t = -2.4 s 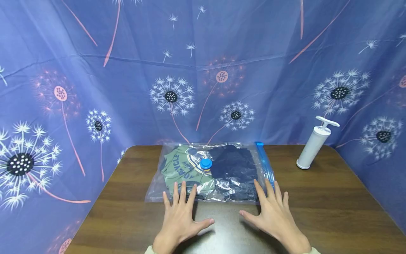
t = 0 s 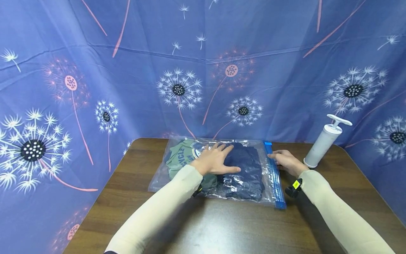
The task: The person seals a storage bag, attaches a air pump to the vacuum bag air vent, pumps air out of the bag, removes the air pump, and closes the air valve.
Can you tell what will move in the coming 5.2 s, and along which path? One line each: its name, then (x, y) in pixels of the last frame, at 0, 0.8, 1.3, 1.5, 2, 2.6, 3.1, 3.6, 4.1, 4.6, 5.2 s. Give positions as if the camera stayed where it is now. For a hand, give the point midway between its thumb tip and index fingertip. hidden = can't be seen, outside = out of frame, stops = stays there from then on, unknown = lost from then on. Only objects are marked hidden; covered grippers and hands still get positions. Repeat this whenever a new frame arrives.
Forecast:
clear vacuum storage bag with clothes: (216, 170) (209, 182) (207, 184) (207, 184) (207, 183) (203, 187) stops
small blue zipper slider clip: (268, 144) (268, 144) (268, 144) (268, 144) (268, 144) (261, 158) (259, 155) (259, 160) (260, 164) stops
left hand: (241, 157) (255, 161) (270, 159) (269, 160) (261, 160) (257, 159) (262, 156) (262, 158) (265, 158) (264, 161) (263, 160)
right hand: (276, 154) (270, 176) (269, 180) (269, 181) (267, 179) (263, 159) (264, 158) (264, 160) (264, 164) (261, 166) (261, 167)

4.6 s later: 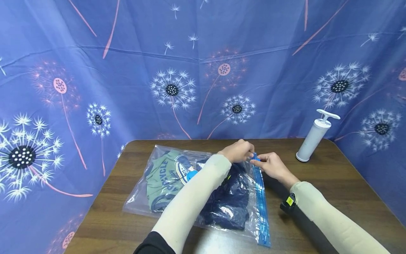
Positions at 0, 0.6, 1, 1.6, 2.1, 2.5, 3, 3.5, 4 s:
small blue zipper slider clip: (255, 159) (256, 158) (257, 168) (255, 171) (255, 175) (256, 181) (257, 187) stops
left hand: (258, 157) (257, 157) (254, 154) (255, 151) (251, 154) (249, 147) (246, 143) (246, 144) (243, 147)
right hand: (256, 163) (256, 164) (257, 171) (254, 172) (254, 178) (257, 185) (256, 191) (258, 193) (263, 194)

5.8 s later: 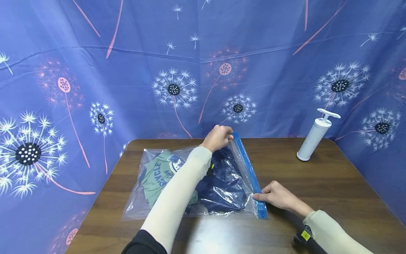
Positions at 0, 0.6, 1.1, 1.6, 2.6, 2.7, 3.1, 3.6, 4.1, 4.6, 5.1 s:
clear vacuum storage bag with clothes: (193, 179) (192, 179) (190, 179) (192, 178) (197, 177) (200, 176) (218, 176) (226, 177) stops
small blue zipper slider clip: (259, 196) (261, 201) (262, 205) (306, 214) stops
left hand: (236, 135) (234, 133) (231, 133) (218, 155) (176, 182) (180, 182) (196, 183) (206, 183) (208, 187) (213, 189) (212, 187)
right hand: (266, 202) (269, 207) (269, 210) (262, 190) (230, 185) (234, 185) (251, 187) (261, 190) (261, 190) (261, 190) (250, 180)

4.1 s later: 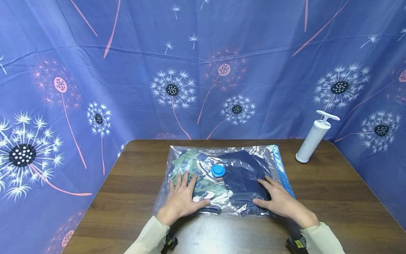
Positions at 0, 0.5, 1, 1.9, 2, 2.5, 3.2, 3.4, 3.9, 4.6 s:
right hand: (259, 192) (259, 192) (248, 182) (216, 174) stops

